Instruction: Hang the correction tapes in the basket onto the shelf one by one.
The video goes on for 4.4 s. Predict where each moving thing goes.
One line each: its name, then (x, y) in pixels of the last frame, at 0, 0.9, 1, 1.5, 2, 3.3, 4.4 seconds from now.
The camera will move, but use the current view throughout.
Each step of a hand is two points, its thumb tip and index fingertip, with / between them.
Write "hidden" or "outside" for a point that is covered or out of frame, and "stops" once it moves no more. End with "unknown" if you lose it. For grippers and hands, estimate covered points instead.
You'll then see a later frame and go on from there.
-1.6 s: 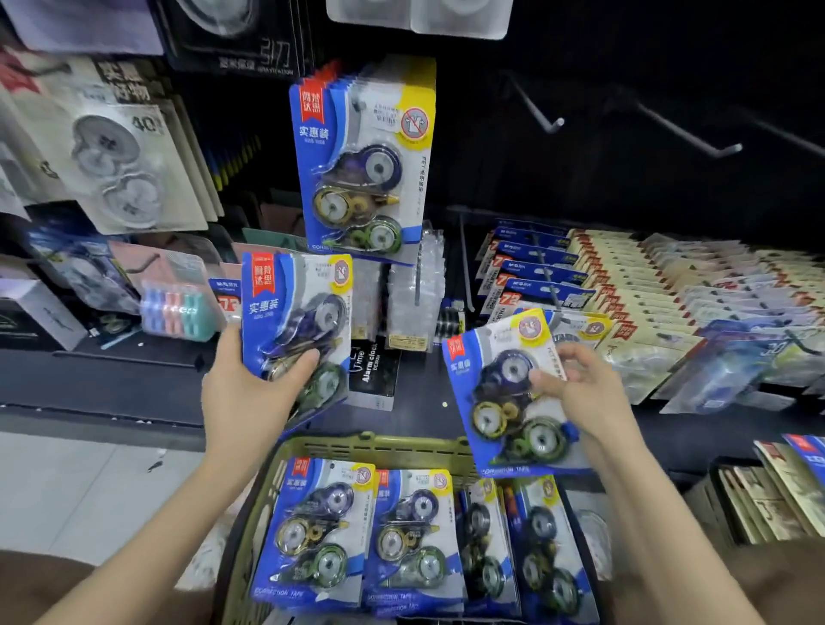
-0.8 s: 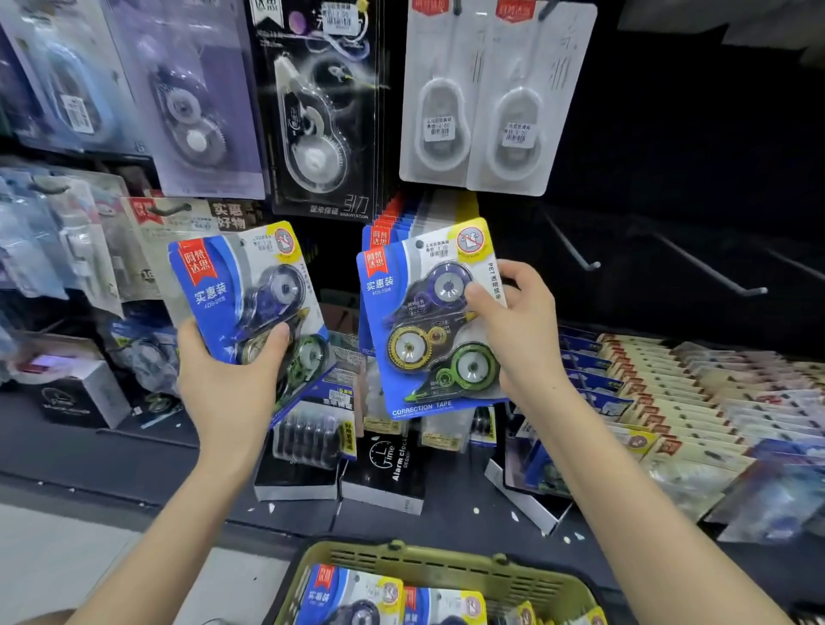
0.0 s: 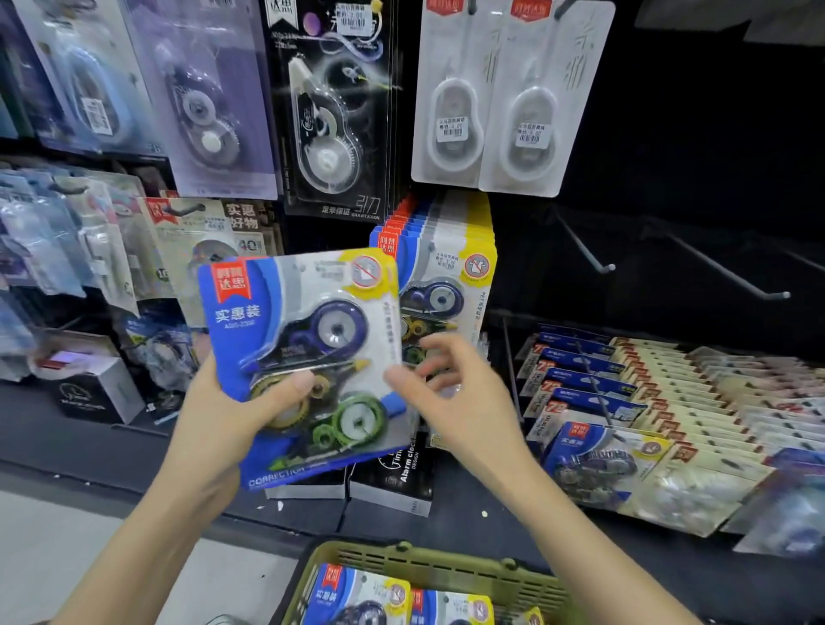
blue correction tape pack: (309, 365) (569, 348) (596, 341) (627, 334) (562, 283) (615, 246) hidden
blue correction tape pack: hidden (367, 358) (371, 347) (424, 318) (441, 276) (570, 352) (527, 275)
left hand: (320, 392)/(289, 332) (370, 344)/(356, 327) (375, 339)/(363, 317) (450, 303)/(439, 287) (481, 255)/(471, 240) (491, 288)/(451, 253) (376, 463)/(349, 455)
right hand: (380, 369)/(413, 346) (576, 357)/(615, 325) (601, 352)/(641, 320) (626, 352)/(662, 320) (571, 293)/(597, 265) (631, 353)/(645, 324) (626, 401)/(628, 392)

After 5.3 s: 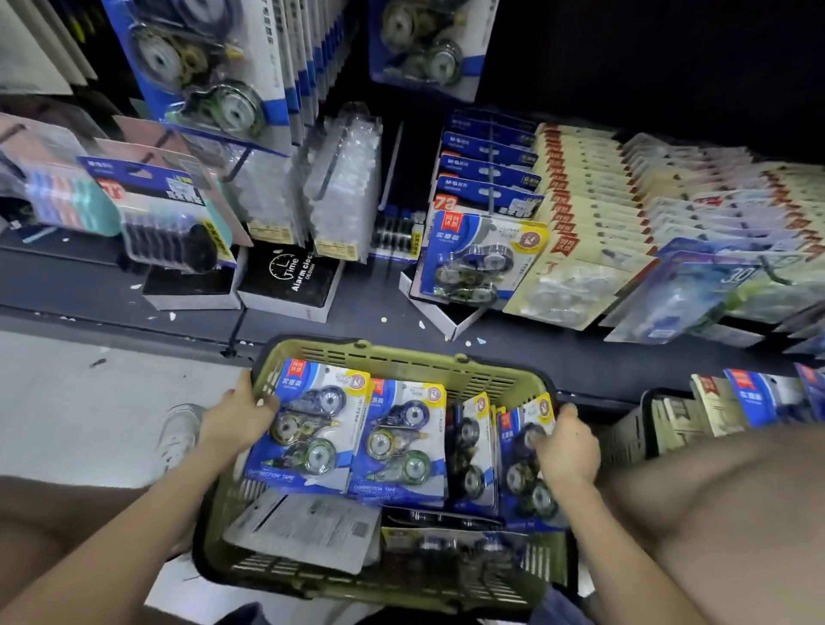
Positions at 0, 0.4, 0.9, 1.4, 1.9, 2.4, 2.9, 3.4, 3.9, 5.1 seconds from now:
blue correction tape pack: (531, 464) (531, 464) (524, 437) (428, 395) (313, 365) (305, 389) (185, 367) (286, 271) outside outside
blue correction tape pack: (454, 552) (454, 552) (454, 552) (454, 552) (458, 503) (319, 402) (194, 371) (275, 281) outside outside
blue correction tape pack: (309, 425) (309, 425) (309, 425) (309, 425) (309, 425) (308, 426) (306, 426) (439, 278) hidden outside
left hand: (274, 398)/(256, 387) (297, 384)/(276, 355) (302, 401)/(290, 372) (416, 401)/(408, 385) (309, 368)/(304, 347) (329, 385)/(306, 369) (204, 351)/(169, 362) (288, 311)/(255, 280) (176, 3)/outside outside
right hand: (539, 433)/(559, 428) (532, 442)/(571, 448) (539, 416)/(546, 428) (453, 378)/(454, 377) (465, 460)/(478, 488) (368, 366)/(360, 382) (318, 410)/(348, 412) (463, 275)/(478, 249) (508, 19)/outside outside

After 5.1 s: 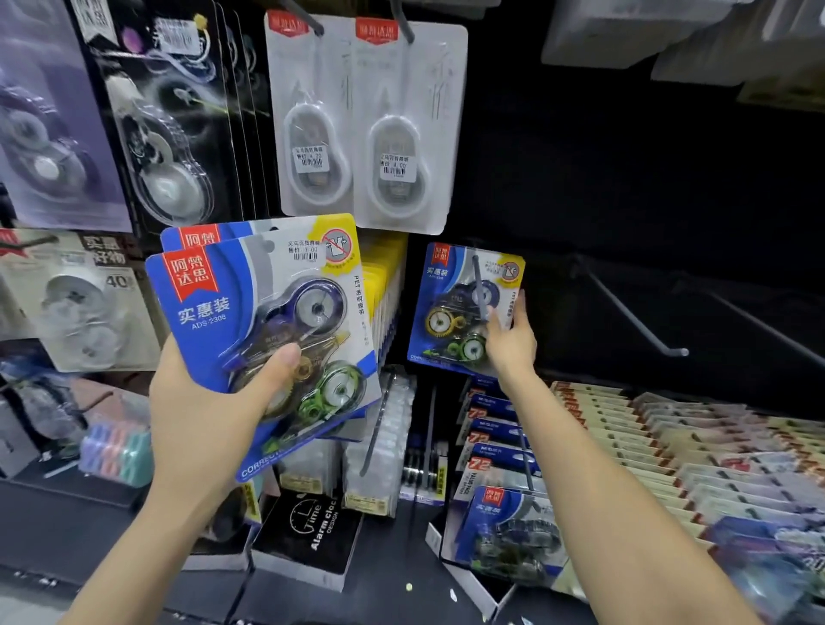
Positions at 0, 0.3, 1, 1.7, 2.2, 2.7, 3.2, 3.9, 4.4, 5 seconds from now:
blue correction tape pack: (264, 316) (276, 331) (376, 399) (291, 385) (298, 386) (309, 377) (380, 445) (500, 424) (481, 357) (467, 308)
blue correction tape pack: (268, 341) (276, 364) (430, 472) (510, 414) (488, 404) (464, 307) (476, 311) (476, 311) (476, 311) hidden
left hand: (295, 348)/(245, 304) (305, 366)/(261, 318) (374, 399)/(367, 374) (290, 370)/(271, 352) (296, 376)/(274, 348) (309, 373)/(289, 347) (376, 448)/(358, 414) (341, 380)/(326, 316) stops
right hand: (489, 306)/(520, 290) (502, 327)/(523, 322) (453, 445)/(478, 400) (519, 406)/(551, 363) (503, 390)/(530, 349) (480, 313)/(523, 297) (424, 406)/(416, 380) (522, 351)/(546, 334) (504, 313)/(527, 292) (494, 286)/(534, 275)

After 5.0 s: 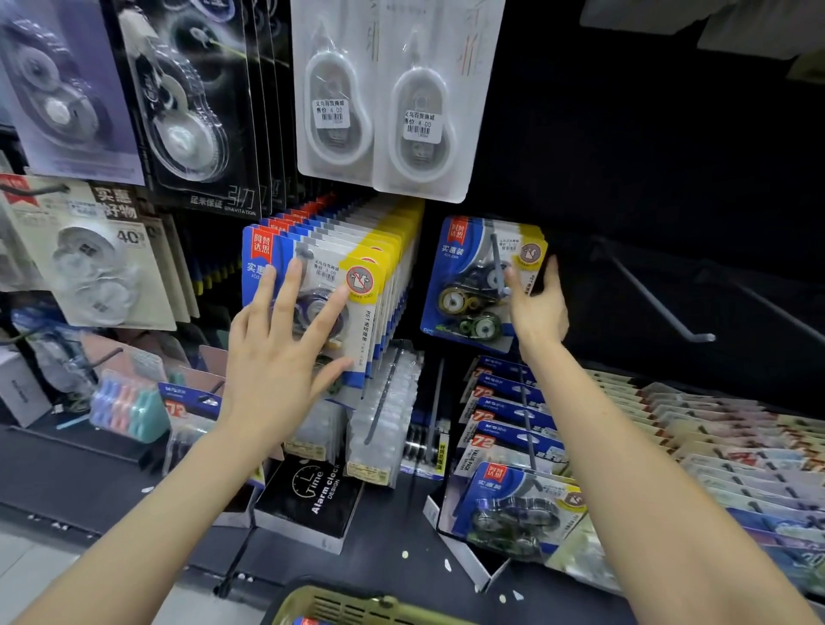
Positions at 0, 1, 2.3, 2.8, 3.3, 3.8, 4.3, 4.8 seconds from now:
blue correction tape pack: hidden outside (200, 620) (214, 623) outside outside (303, 508) (238, 361)
blue correction tape pack: outside outside outside outside outside outside (573, 570) (544, 412)
blue correction tape pack: hidden hidden hidden hidden outside outside (348, 529) (314, 390)
left hand: (350, 346)/(337, 278) outside (206, 607)/(170, 592) (220, 606)/(187, 595) outside/(320, 610) outside/(300, 596) (318, 515)/(290, 486) (277, 376)/(221, 339)
right hand: (511, 263)/(552, 255) outside outside outside outside outside/(479, 591) (573, 474)/(580, 433) (555, 360)/(578, 317)

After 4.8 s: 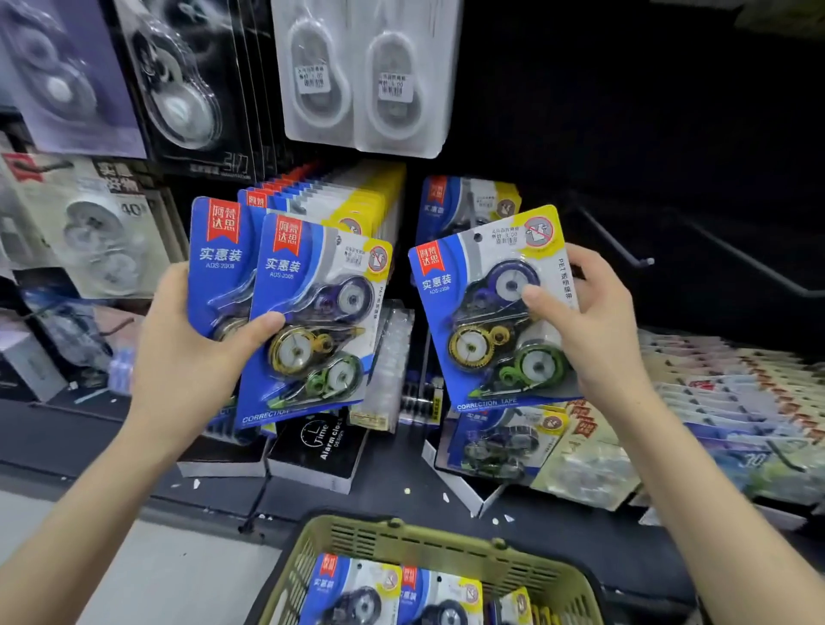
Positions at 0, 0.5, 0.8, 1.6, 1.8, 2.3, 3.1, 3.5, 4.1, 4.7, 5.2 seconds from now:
blue correction tape pack: (251, 296) (259, 278) (258, 293) (277, 288) (305, 305) (316, 307) (318, 308) (329, 302) (361, 323) (483, 317) (472, 286)
blue correction tape pack: (498, 309) (485, 297) (468, 270) (468, 210) (468, 210) (468, 210) (468, 210) hidden hidden hidden hidden
blue correction tape pack: (316, 320) (321, 287) (325, 275) (366, 268) (395, 287) (494, 305) (469, 284) (462, 234) (467, 196) stops
left hand: (284, 310)/(236, 275) (296, 286)/(245, 251) (296, 281)/(246, 249) (317, 286)/(273, 249) (341, 308)/(308, 262) (322, 297)/(285, 263) (325, 298)/(289, 261) (334, 292)/(300, 257) (368, 321)/(332, 273) (333, 290)/(320, 248) (335, 295)/(331, 249)
right hand: (519, 288)/(538, 250) (518, 286)/(535, 251) (496, 259)/(505, 232) (448, 266)/(440, 285) (415, 306)/(423, 292) (520, 308)/(533, 282) (497, 291)/(509, 268) (481, 248)/(492, 244) (445, 274)/(431, 290) (496, 283)/(515, 259) (492, 263)/(507, 242)

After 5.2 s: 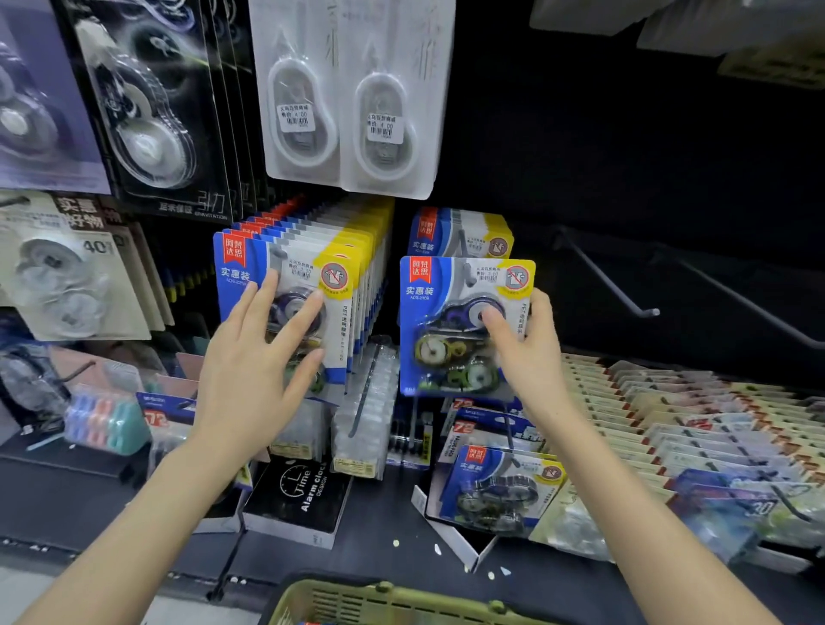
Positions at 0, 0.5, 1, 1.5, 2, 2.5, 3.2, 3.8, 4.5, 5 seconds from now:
blue correction tape pack: (464, 327) (454, 280) (449, 299) stops
left hand: (317, 343)/(313, 293) (315, 343)/(314, 290) (286, 364)/(274, 326) outside outside outside outside/(187, 621) outside outside outside/(272, 615)
right hand: (486, 307)/(501, 285) (472, 268)/(509, 246) (493, 378)/(494, 370) outside outside outside outside outside outside outside

